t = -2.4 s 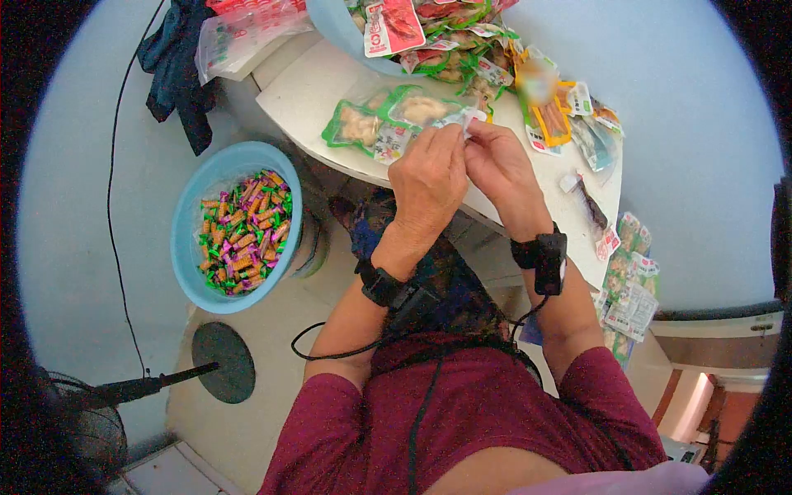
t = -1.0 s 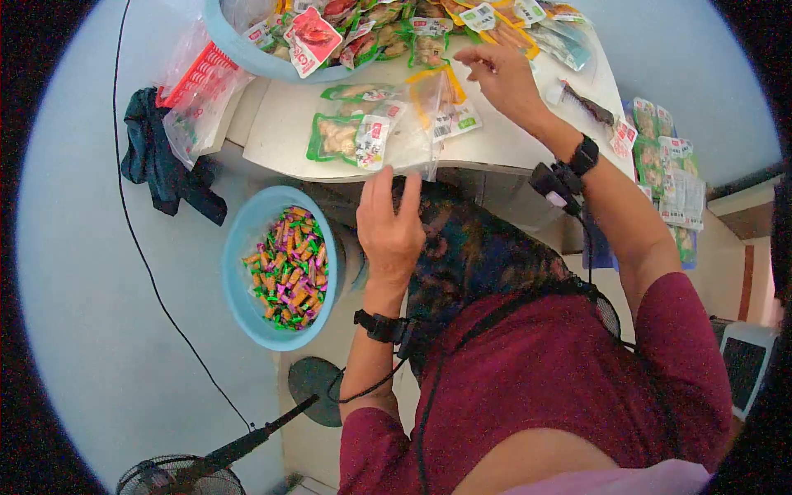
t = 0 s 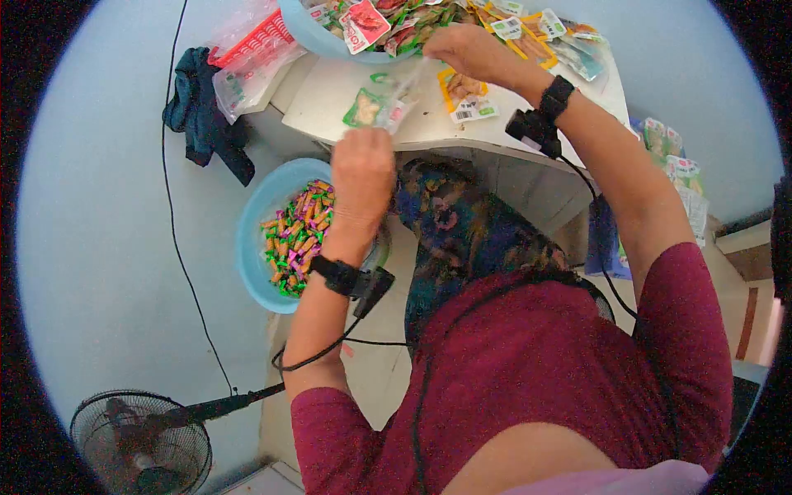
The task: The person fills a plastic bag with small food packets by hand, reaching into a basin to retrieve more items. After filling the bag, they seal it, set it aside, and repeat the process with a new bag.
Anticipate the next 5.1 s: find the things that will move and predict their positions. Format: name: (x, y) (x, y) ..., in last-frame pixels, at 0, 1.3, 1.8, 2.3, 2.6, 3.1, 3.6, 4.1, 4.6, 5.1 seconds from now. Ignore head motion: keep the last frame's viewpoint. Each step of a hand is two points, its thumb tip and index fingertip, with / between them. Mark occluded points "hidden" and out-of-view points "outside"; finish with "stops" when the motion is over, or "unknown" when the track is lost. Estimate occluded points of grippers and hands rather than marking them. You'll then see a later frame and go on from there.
clear zip bag of green snack packets: (386, 101) (491, 234) (497, 231) (506, 231) (506, 239) (504, 247) (497, 237) (498, 243) (512, 242) (498, 245)
left hand: (380, 149)/(381, 139) (416, 255)/(407, 243) (430, 240)/(418, 225) (474, 199)/(458, 193) (479, 206)/(467, 202) (487, 216)/(477, 215) (425, 247)/(417, 244) (405, 250)/(394, 237) (455, 224)/(447, 230) (468, 239)/(462, 241)
right hand: (432, 54)/(433, 52) (507, 144)/(495, 150) (513, 149)/(502, 157) (513, 153)/(502, 159) (506, 181)/(493, 179) (501, 197)/(491, 193) (509, 177)/(498, 181) (508, 191)/(501, 193) (504, 202)/(501, 204) (524, 266)/(494, 237)

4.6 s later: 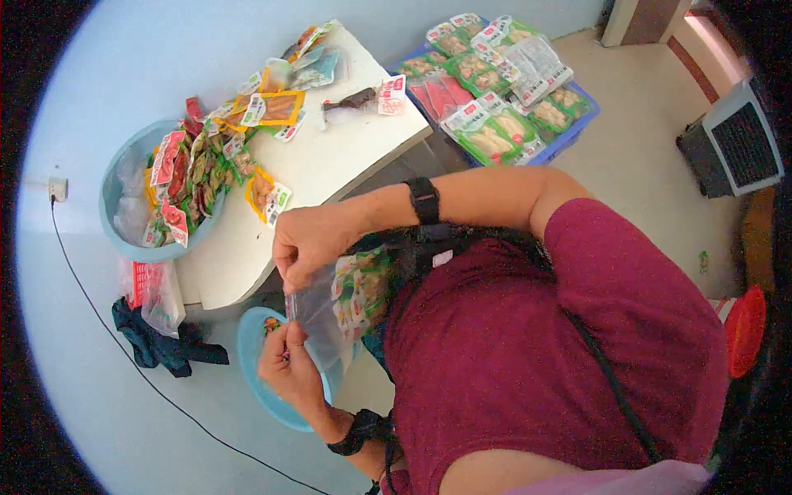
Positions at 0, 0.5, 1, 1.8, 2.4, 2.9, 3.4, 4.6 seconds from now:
clear zip bag of green snack packets: (343, 297) (338, 307) (355, 299) (365, 275) (526, 68) (514, 94) (504, 95) (477, 60)
left hand: (293, 325)/(298, 328) (301, 332)/(304, 332) (332, 289)/(339, 295) (341, 295)/(352, 291) (331, 306)/(345, 307) (341, 306)/(354, 308) (348, 304)/(358, 305) (344, 315)/(357, 315)
right hand: (295, 291)/(303, 287) (372, 300)/(341, 296) (380, 294)/(361, 296) (371, 271)/(365, 263) (551, 51)/(549, 60) (528, 83)/(536, 74) (522, 93)/(522, 87) (413, 20)/(414, 17)

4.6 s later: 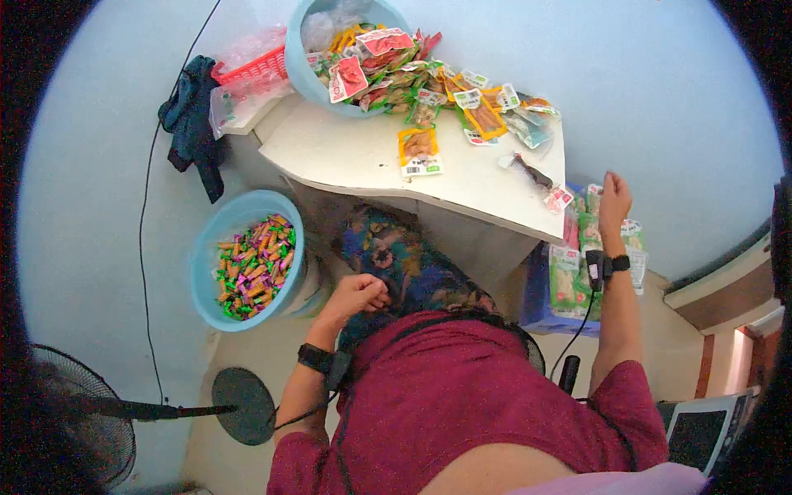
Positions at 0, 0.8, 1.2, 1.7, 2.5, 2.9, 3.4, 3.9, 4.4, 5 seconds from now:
empty clear zip bag: hidden hidden hidden hidden (350, 59) (373, 94) (391, 144) (382, 147) stops
crumpled bunch of clear plastic bags: (318, 30) (318, 30) (318, 30) (335, 19) (402, 69) (431, 87) (459, 87) (475, 88) (433, 104) (351, 6)
left hand: (379, 282)/(384, 293) (335, 151)/(338, 154) (328, 57)/(321, 44) (322, 25)/(319, 23) (327, 20)/(323, 24) (352, 56)/(349, 61) (366, 110)/(365, 118) (349, 119)/(332, 108) (445, 84)/(422, 70) (342, 7)/outside
right hand: (608, 176)/(608, 174) (425, 115)/(426, 112) (429, 109)/(429, 109) (429, 105)/(429, 103) (452, 78)/(427, 77) (454, 94)/(453, 93) (483, 86)/(479, 79) (504, 84)/(492, 69) (436, 104)/(429, 96) (414, 119)/(414, 107)

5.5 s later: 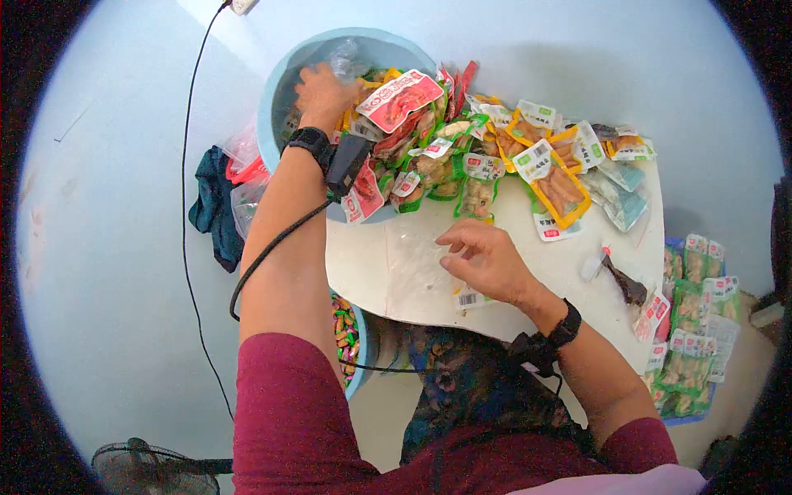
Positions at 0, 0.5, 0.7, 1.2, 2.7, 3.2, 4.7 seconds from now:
crumpled bunch of clear plastic bags: (340, 64) (341, 66) (339, 68) (339, 79) (352, 66) (491, 170) (305, 133)
left hand: (359, 85)/(324, 70) (346, 89)/(325, 84) (343, 90)/(329, 94) (348, 91)/(343, 94) (343, 68)/(326, 68) (478, 193)/(478, 155) (279, 164)/(249, 124)
right hand: (447, 263)/(443, 245) (446, 260)/(443, 243) (446, 260)/(444, 242) (441, 266)/(437, 252) (434, 267)/(434, 252) (510, 192)/(469, 171) (307, 121)/(294, 116)

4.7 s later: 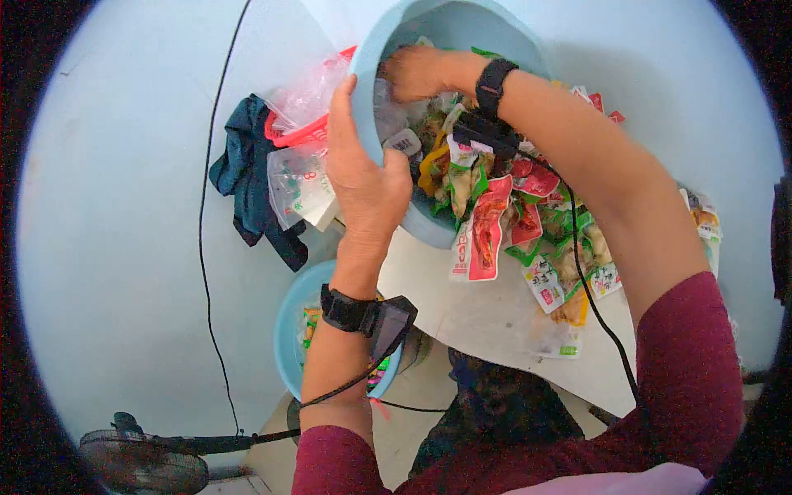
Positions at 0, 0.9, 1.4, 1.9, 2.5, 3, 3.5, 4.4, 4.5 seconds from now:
empty clear zip bag: (510, 316) (510, 316) (510, 316) (510, 316) (510, 316) (510, 316) (510, 316) (526, 328) (533, 317)
crumpled bunch of clear plastic bags: (391, 105) (412, 96) (389, 109) hidden hidden hidden hidden hidden hidden
blue basin of snack packets: (452, 118) (447, 123) (449, 129) (446, 129) (448, 130) (450, 124) (452, 180) (452, 225) (452, 225)
left hand: (378, 150)/(349, 80) (380, 143)/(352, 79) (383, 149)/(358, 81) (377, 149)/(351, 85) (377, 147)/(351, 87) (377, 131)/(350, 79) (393, 136)/(346, 96) (485, 349)/(479, 322) (484, 346)/(485, 325)
right hand: (400, 92)/(380, 81) (409, 85)/(412, 81) (390, 98)/(370, 80) (410, 160)/(404, 153) (399, 146)/(395, 139) (413, 146)/(398, 146) (557, 144)/(533, 129) (575, 334)/(574, 320) (589, 323)/(584, 310)

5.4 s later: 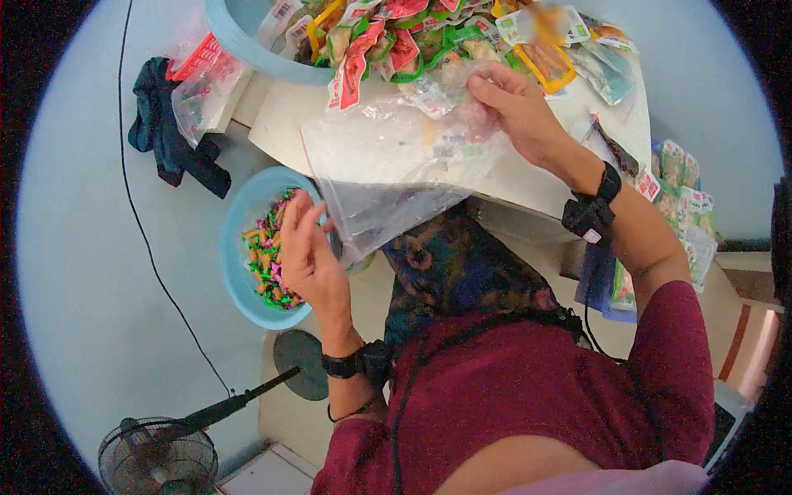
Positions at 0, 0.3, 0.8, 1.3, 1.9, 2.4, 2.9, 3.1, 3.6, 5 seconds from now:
empty clear zip bag: (396, 167) (433, 174) (373, 178) (352, 185) (385, 215) (382, 227) (357, 251) (355, 272) (346, 284) (377, 244)
left hand: (323, 225)/(310, 200) (353, 214)/(373, 199) (317, 216)/(330, 210) (289, 237)/(297, 226) (322, 245)/(331, 235) (290, 264)/(308, 253) (290, 301)/(293, 290) (290, 312)/(293, 302) (325, 328)/(322, 299) (355, 290)/(343, 283)
right hand: (472, 80)/(462, 86) (466, 89)/(451, 102) (457, 112)/(439, 120) (455, 113)/(450, 132) (461, 104)/(451, 119) (443, 100)/(454, 125) (434, 163)/(445, 153) (358, 298)/(363, 268) (324, 327)/(322, 307) (409, 234)/(412, 225)

